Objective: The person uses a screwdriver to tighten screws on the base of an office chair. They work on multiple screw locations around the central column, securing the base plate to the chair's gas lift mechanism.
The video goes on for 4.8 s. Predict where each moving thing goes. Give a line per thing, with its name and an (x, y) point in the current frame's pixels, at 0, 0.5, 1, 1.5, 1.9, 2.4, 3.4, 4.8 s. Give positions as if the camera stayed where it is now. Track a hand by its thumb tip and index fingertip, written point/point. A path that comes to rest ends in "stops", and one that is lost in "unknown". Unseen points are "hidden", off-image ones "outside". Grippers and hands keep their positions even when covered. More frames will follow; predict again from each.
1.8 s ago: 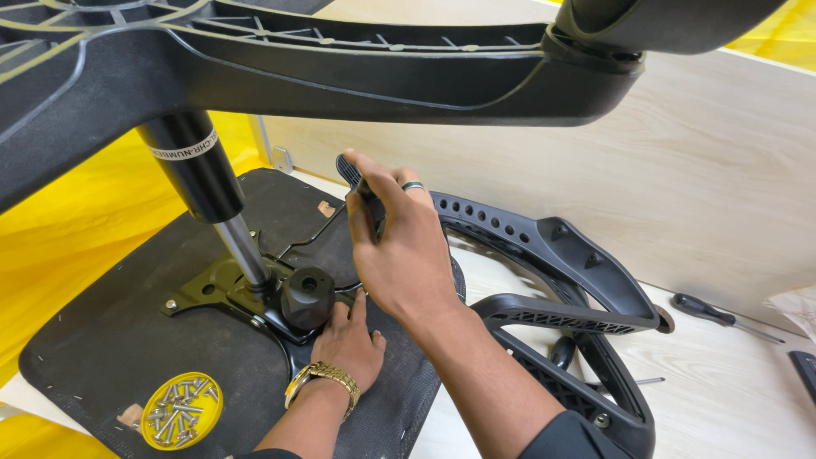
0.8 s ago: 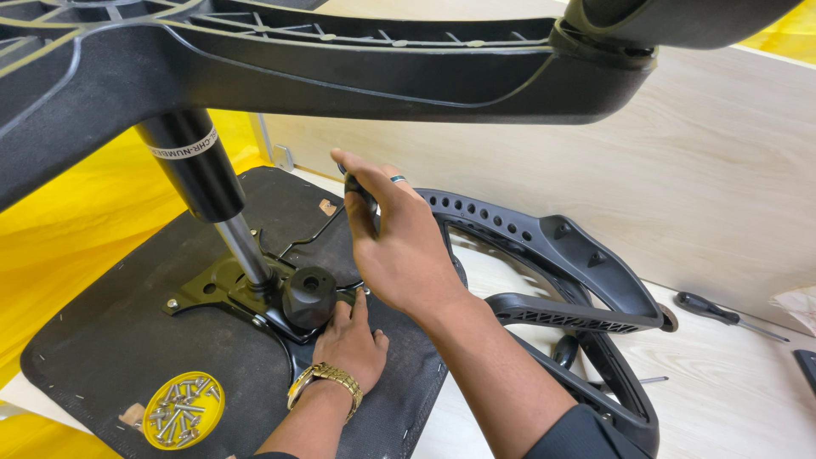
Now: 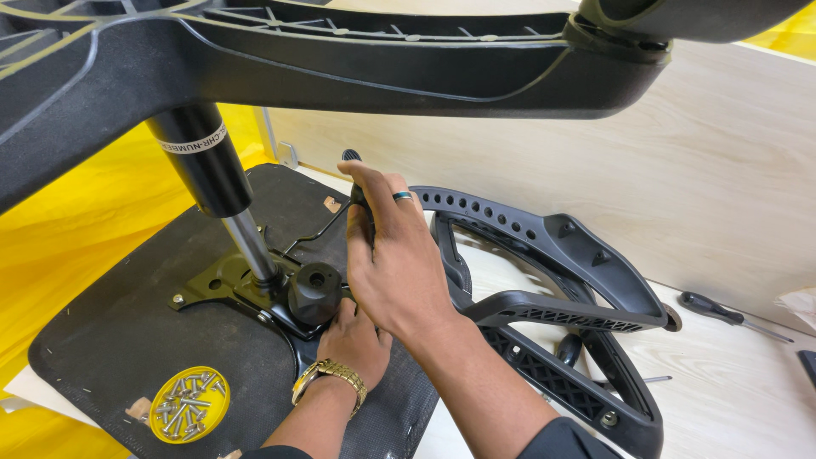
black-handled screwdriver: (365, 217) (346, 213) (363, 211) (364, 211) (368, 212) (384, 207) (368, 218) (386, 217)
left hand: (386, 329)/(371, 307) (387, 329)/(376, 298) (384, 331)/(364, 292) (383, 331)/(369, 298) (384, 331)/(366, 293) (385, 333)/(363, 288) (384, 330)/(369, 303) (385, 332)/(363, 287)
right hand: (353, 210)/(342, 158) (331, 209)/(318, 173) (350, 212)/(337, 180) (345, 213)/(336, 184) (353, 212)/(336, 174) (370, 207)/(360, 169) (347, 213)/(336, 186) (387, 189)/(379, 158)

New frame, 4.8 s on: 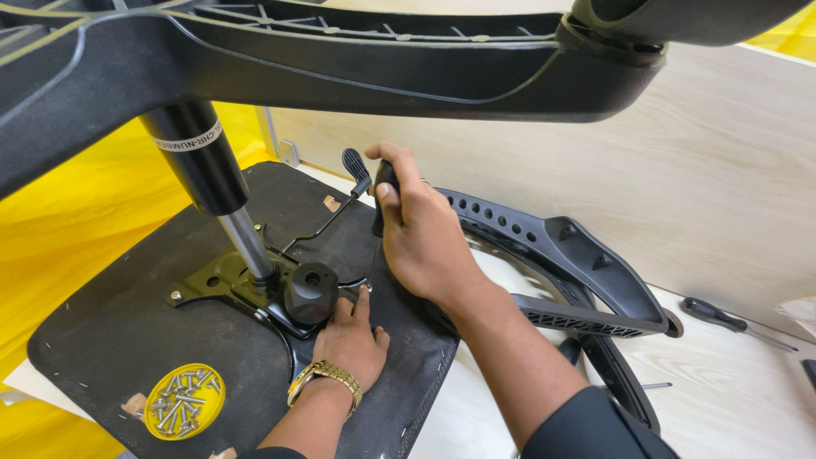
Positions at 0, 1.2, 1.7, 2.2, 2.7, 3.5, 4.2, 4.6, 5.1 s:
black-handled screwdriver: (381, 214) (391, 217) (422, 237) (428, 234) (410, 233) (392, 220) (352, 208) (354, 203) (351, 200)
right hand: (382, 187)/(375, 155) (379, 223)/(374, 183) (429, 218)/(437, 181) (441, 213)/(450, 182) (415, 217)/(417, 180) (388, 207)/(377, 159) (344, 216)/(332, 180) (339, 205)/(336, 169) (340, 208)/(328, 165)

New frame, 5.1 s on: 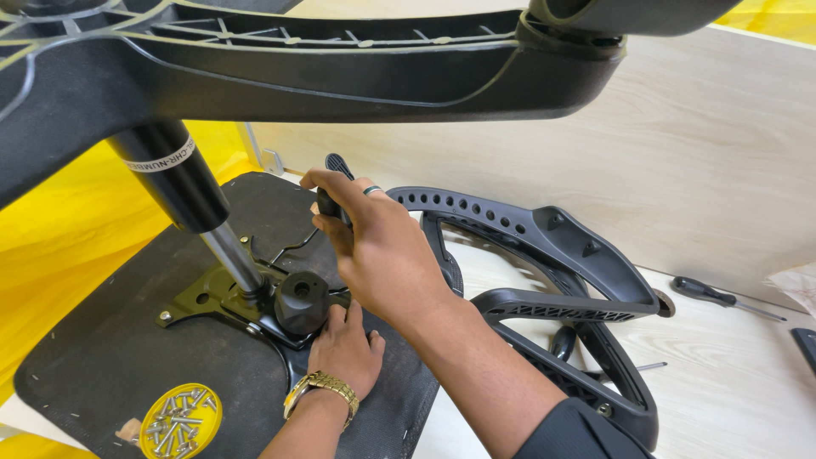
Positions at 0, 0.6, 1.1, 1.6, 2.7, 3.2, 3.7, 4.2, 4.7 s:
black-handled screwdriver: (334, 210) (359, 213) (315, 216) (312, 209) (383, 256) (389, 284) (287, 296) (175, 316) (170, 302)
left hand: (377, 334)/(355, 295) (376, 334)/(352, 290) (374, 335)/(353, 294) (374, 336)/(353, 293) (379, 358)/(357, 299) (367, 387)/(352, 350) (310, 385)/(315, 364) (248, 371)/(241, 387) (228, 365)/(236, 363)
right hand: (323, 219)/(307, 176) (344, 220)/(330, 160) (303, 227)/(281, 183) (290, 219)/(284, 179) (348, 250)/(377, 236) (355, 274)/(395, 244) (256, 262)/(280, 261) (131, 283)/(162, 290) (119, 275)/(180, 266)

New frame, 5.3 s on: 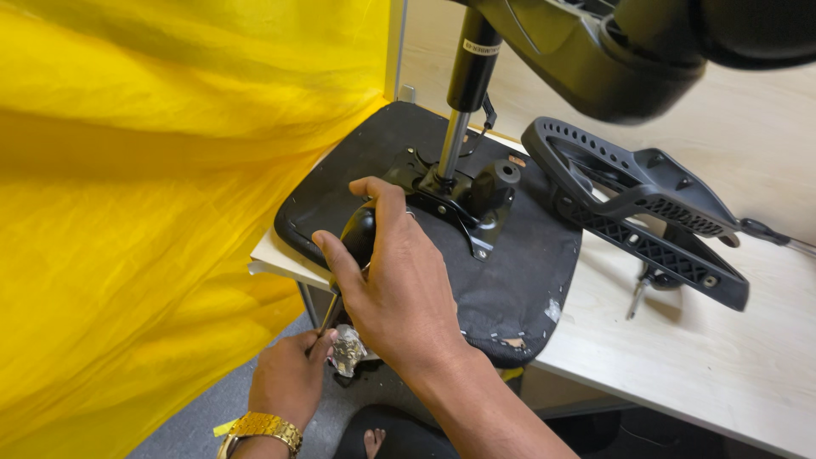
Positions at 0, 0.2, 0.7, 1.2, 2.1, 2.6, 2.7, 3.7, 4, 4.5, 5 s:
black-handled screwdriver: (357, 242) (347, 235) (280, 224) (312, 216) (348, 221) (344, 221) (355, 228) (334, 215) (305, 203) (296, 208) (287, 215)
left hand: (335, 334)/(327, 347) (343, 337)/(335, 343) (330, 325)/(321, 336) (322, 309)/(313, 310) (323, 312)/(312, 269) (329, 325)/(336, 285) (327, 327)/(327, 278) (331, 324)/(343, 291) (332, 324)/(340, 293) (333, 321)/(337, 295) (330, 320)/(344, 281)
right hand: (326, 246)/(365, 195) (312, 239)/(349, 176) (258, 242)/(255, 170) (283, 206)/(313, 153) (338, 220)/(360, 170) (324, 220)/(350, 180) (344, 212)/(367, 175) (323, 221)/(319, 179) (294, 211)/(287, 163) (285, 213)/(294, 162) (281, 234)/(273, 182)

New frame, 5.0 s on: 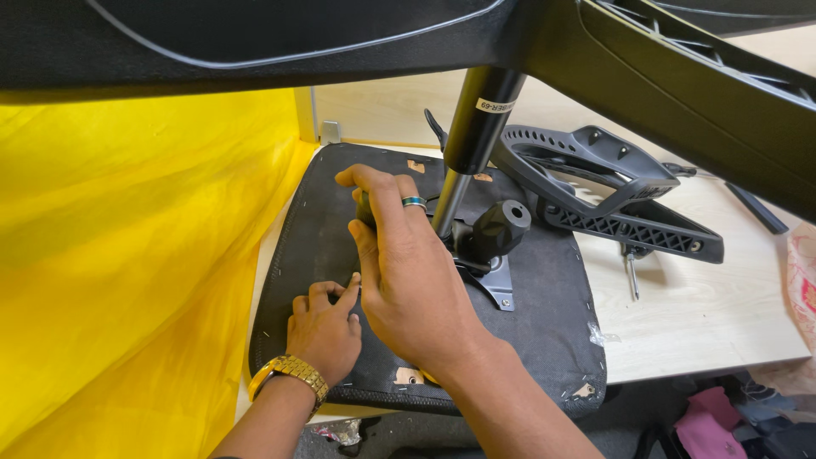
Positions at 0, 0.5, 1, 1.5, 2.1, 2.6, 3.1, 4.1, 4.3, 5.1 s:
black-handled screwdriver: (365, 213) (394, 200) (396, 172) (386, 181) (378, 199) (378, 198) (375, 197) (357, 177) (354, 193) (357, 196)
left hand: (355, 321)/(359, 280) (357, 323)/(363, 278) (359, 325)/(361, 283) (366, 330)/(358, 283) stops
right hand: (358, 233)/(348, 181) (382, 208)/(381, 161) (393, 167)/(394, 127) (382, 184)/(378, 139) (357, 200)/(360, 158) (359, 196)/(360, 152) (358, 194)/(355, 143) (345, 179)/(336, 133) (333, 195)/(332, 152) (346, 206)/(333, 162)

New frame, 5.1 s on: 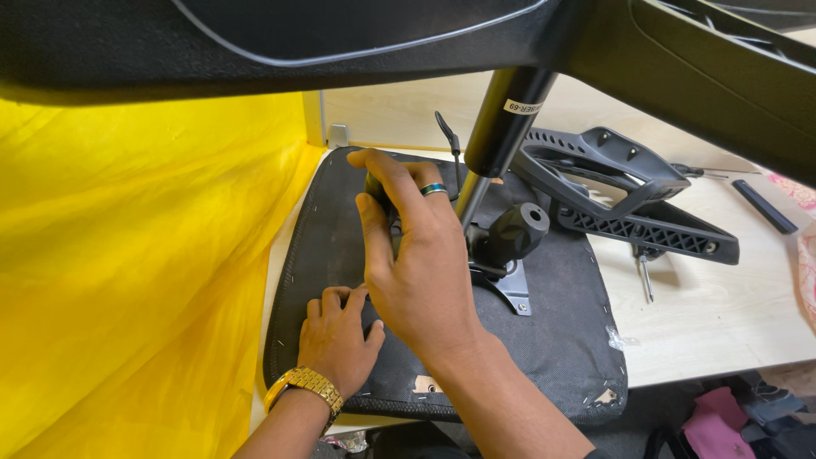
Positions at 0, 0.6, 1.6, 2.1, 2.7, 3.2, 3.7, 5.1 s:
black-handled screwdriver: (381, 195) (403, 195) (392, 192) (395, 188) (389, 197) (408, 196) (408, 202) (396, 196)
right hand: (369, 205)/(358, 159) (392, 205)/(393, 151) (385, 200)/(380, 152) (387, 195)/(382, 151) (368, 193)/(362, 154) (388, 190)/(391, 150) (387, 205)/(389, 166) (385, 197)/(374, 145)

